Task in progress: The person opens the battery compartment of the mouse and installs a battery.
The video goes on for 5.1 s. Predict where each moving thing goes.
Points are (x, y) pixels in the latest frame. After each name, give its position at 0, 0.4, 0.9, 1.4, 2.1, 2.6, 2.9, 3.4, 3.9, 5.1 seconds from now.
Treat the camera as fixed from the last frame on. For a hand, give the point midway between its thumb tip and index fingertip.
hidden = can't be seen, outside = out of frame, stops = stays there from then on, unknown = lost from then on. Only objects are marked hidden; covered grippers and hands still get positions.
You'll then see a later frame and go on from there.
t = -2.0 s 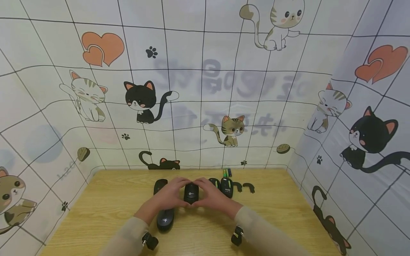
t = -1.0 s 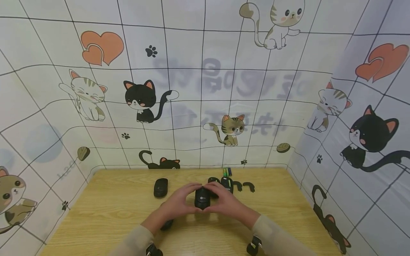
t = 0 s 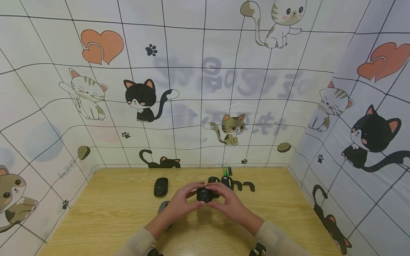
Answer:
black wireless mouse: (204, 195) (206, 193) (206, 193) (206, 194) (206, 198) (206, 202) (206, 203) (206, 205) stops
black battery cover: hidden hidden hidden hidden (206, 192) (206, 192) (207, 193) (207, 194) (208, 195) (213, 181)
right hand: (209, 196) (210, 193) (210, 194) (210, 195) (212, 194) (210, 193) (209, 194) (209, 198) (210, 198) (216, 183)

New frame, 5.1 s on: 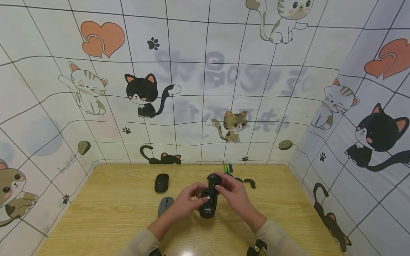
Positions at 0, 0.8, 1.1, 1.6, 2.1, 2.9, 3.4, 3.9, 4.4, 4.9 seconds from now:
black battery cover: (214, 178) (228, 175) (237, 174) (250, 174) (259, 175) (262, 178) (262, 180) stops
right hand: (217, 180) (233, 176) (241, 174) (255, 174) (264, 175) (267, 178) (267, 180) stops

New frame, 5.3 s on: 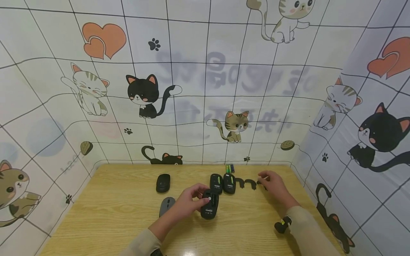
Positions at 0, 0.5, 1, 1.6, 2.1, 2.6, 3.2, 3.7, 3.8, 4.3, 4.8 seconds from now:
dark blue battery: (233, 169) (233, 169) (233, 169) (233, 168) (235, 168) (235, 170) (231, 172) (223, 177) (221, 179) (216, 188) (213, 194)
right hand: (261, 177) (241, 167) (235, 167) (234, 169) (236, 167) (238, 165) (234, 168) (226, 173) (225, 174) (220, 181) (216, 187)

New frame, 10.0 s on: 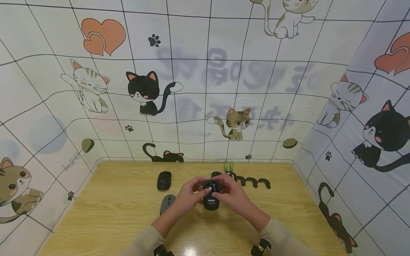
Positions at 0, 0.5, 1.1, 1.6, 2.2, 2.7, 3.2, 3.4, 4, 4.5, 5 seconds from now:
black wireless mouse: (211, 196) (209, 194) (208, 193) (205, 188) (203, 182) stops
dark blue battery: (214, 189) (212, 188) (212, 188) (209, 184) (206, 179) stops
left hand: (212, 186) (211, 183) (210, 192) (206, 188) (205, 182) (206, 181) (206, 183) (206, 183) (206, 183) (203, 180) (198, 182)
right hand: (214, 187) (213, 194) (211, 193) (209, 188) (207, 182) (207, 181) (207, 182) (207, 183) (207, 183) (208, 182) (204, 185)

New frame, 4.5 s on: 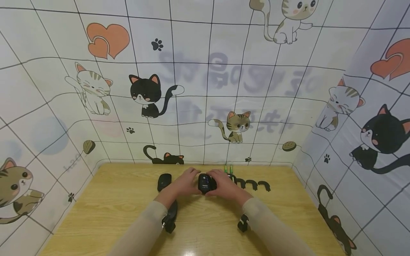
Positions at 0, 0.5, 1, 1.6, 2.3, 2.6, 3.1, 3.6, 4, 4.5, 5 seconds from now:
gray wireless mouse: (171, 210) (171, 210) (171, 210) (171, 210) (169, 210) (169, 210) (178, 209) (189, 207) (196, 205) (200, 199) (202, 196)
left hand: (204, 182) (199, 184) (189, 192) (177, 201) (172, 212) (171, 212) (182, 211) (191, 208) (198, 206) (202, 199) (204, 195)
right hand: (208, 184) (205, 187) (196, 196) (183, 203) (172, 212) (172, 213) (181, 211) (191, 209) (198, 206) (203, 199) (204, 197)

